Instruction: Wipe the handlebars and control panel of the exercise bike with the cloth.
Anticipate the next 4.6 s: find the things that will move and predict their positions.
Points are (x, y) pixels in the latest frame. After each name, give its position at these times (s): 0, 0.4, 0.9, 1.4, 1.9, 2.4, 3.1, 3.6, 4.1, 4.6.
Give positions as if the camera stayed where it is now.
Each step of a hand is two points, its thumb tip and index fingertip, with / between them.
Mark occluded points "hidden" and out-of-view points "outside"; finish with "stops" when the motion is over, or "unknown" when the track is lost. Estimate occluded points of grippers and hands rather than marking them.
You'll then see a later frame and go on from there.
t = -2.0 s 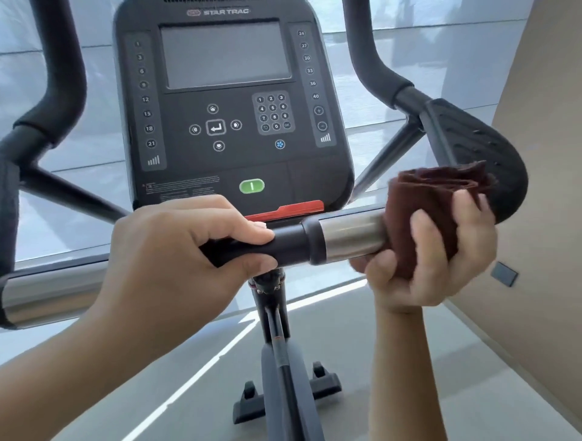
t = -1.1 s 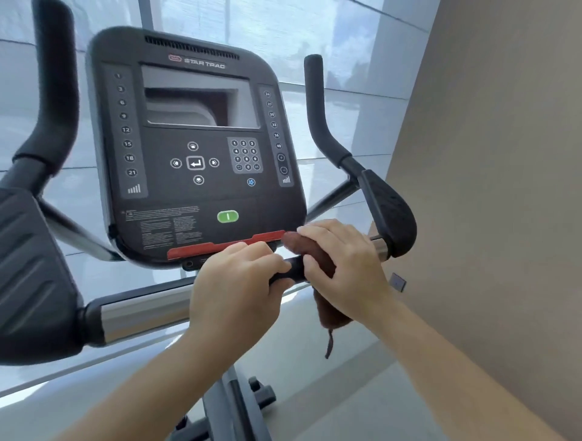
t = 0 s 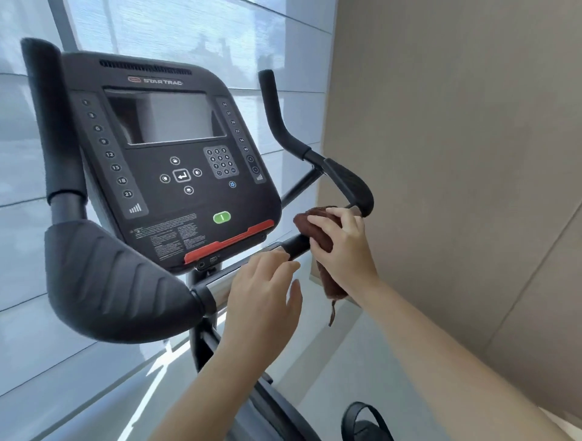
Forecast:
brown cloth: (326, 247) (384, 326) outside hidden hidden outside (567, 211) (475, 209) (396, 187) (355, 179)
left hand: (292, 287)/(295, 271) (330, 355)/(337, 337) outside unknown
right hand: (314, 236)/(311, 217) (368, 305)/(369, 278) outside unknown

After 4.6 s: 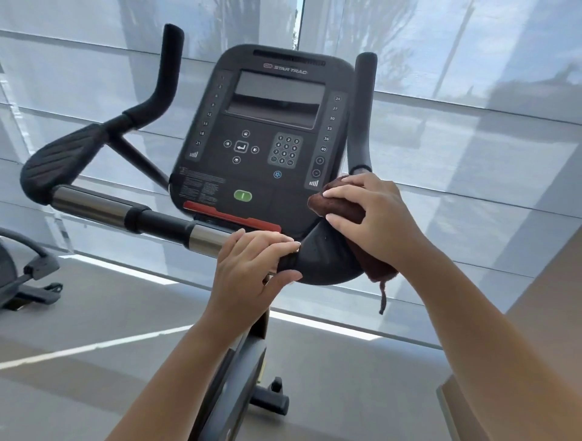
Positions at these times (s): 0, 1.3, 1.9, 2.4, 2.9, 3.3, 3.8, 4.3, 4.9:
brown cloth: (356, 227) (355, 273) (371, 223) (382, 206) (392, 228) (356, 259) (386, 271) (401, 244) (395, 154)
left hand: (298, 262)/(291, 248) (300, 262)/(292, 245) (300, 263)/(290, 245) (301, 258)/(291, 245) (298, 263)/(290, 247) (298, 265)/(289, 248) (296, 268)/(289, 248) (318, 266)/(290, 254) (369, 197)/(370, 167)
right hand: (327, 213)/(321, 191) (333, 269)/(317, 242) (353, 211)/(346, 185) (363, 191)/(358, 170) (371, 213)/(371, 183) (333, 244)/(325, 220) (358, 259)/(350, 230) (375, 235)/(364, 208) (384, 145)/(387, 121)

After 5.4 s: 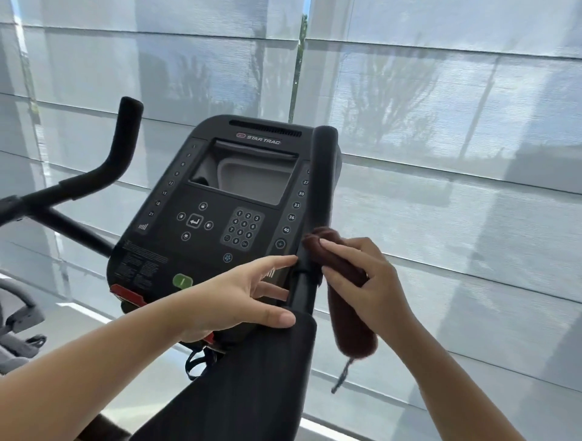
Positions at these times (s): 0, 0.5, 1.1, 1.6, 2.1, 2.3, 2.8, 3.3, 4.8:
brown cloth: (346, 284) (339, 234) (340, 223) (347, 267) (343, 219) (338, 200) (323, 168) (323, 204) (331, 269)
left hand: (296, 322)/(304, 253) (293, 316)/(299, 252) (291, 321)/(297, 263) (284, 322)/(298, 267) (292, 322)/(291, 289) (290, 323)/(291, 291) (288, 322)/(293, 297) (281, 325)/(287, 298) (282, 329)/(288, 308)
right hand: (321, 271)/(318, 239) (322, 224)/(323, 193) (325, 204)/(330, 175) (327, 243)/(325, 212) (325, 209)/(321, 177) (322, 197)/(318, 169) (308, 174)/(297, 156) (299, 210)/(287, 194) (302, 252)/(284, 237)

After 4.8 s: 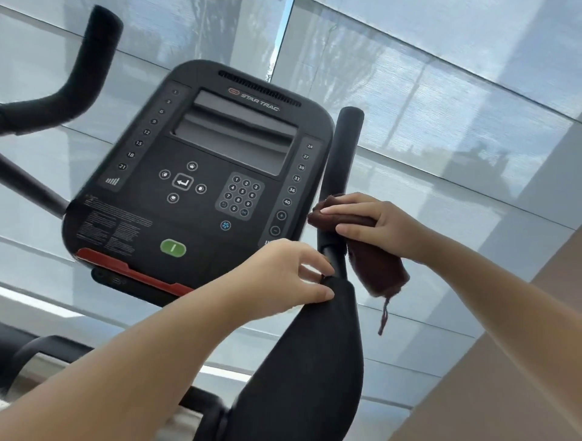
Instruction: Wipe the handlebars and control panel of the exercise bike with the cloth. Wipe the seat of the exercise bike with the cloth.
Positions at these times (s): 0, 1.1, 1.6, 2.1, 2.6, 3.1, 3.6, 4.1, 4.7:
brown cloth: (364, 244) (383, 373) outside hidden hidden hidden hidden hidden hidden
left hand: (335, 295)/(342, 277) (349, 403)/(330, 317) outside unknown
right hand: (335, 227)/(319, 212) (343, 338)/(328, 301) outside/(305, 407) unknown

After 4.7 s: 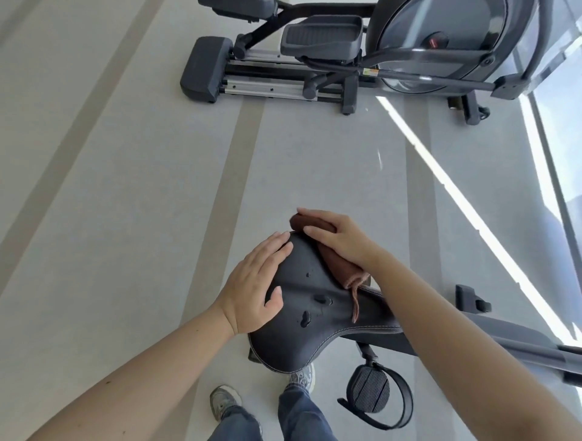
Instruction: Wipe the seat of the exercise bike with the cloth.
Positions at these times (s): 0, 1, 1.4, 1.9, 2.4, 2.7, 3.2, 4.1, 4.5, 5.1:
brown cloth: (332, 252) (400, 328) (297, 358) (345, 341) (343, 344) (269, 366) (263, 351) (305, 314) (322, 320) (281, 317)
left hand: (279, 283)/(290, 243) (280, 281)/(292, 246) (278, 283)/(294, 244) (296, 280)/(315, 244) (294, 287)/(325, 262) (295, 286)/(328, 261) (297, 289)/(334, 262) (282, 274)/(336, 259) stops
right hand: (305, 231)/(295, 210) (410, 293)/(418, 278) (322, 333)/(354, 326) (371, 321)/(409, 324) (371, 318)/(409, 323) (292, 343)/(324, 346) (296, 342)/(325, 350) (328, 286)/(371, 308) (352, 299)/(390, 311) (305, 296)/(339, 302)

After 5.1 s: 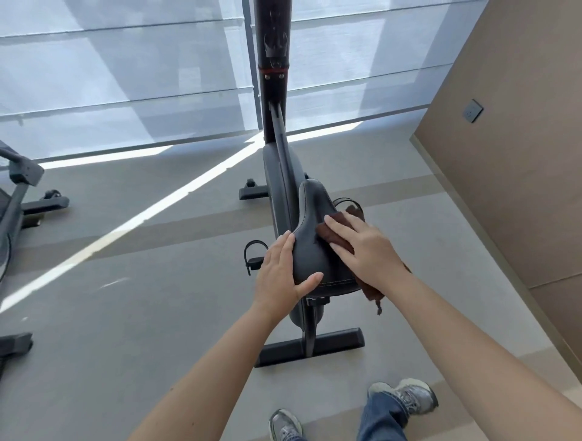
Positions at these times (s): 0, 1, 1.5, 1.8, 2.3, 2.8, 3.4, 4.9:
brown cloth: (355, 252) (343, 272) (344, 236) (349, 232) (365, 242) (367, 273) (350, 275) (312, 280)
left hand: (319, 269)/(292, 230) (283, 301)/(249, 260) (312, 227)/(292, 193) (323, 205)/(314, 177) (337, 215)/(340, 192) (344, 225)/(349, 224) (330, 229)/(347, 225) (324, 229)/(352, 212)
right hand: (332, 240)/(327, 214) (326, 284)/(310, 264) (321, 220)/(318, 195) (325, 217)/(322, 190) (354, 222)/(359, 200) (375, 255)/(398, 241) (362, 257)/(388, 250) (338, 270)/(366, 277)

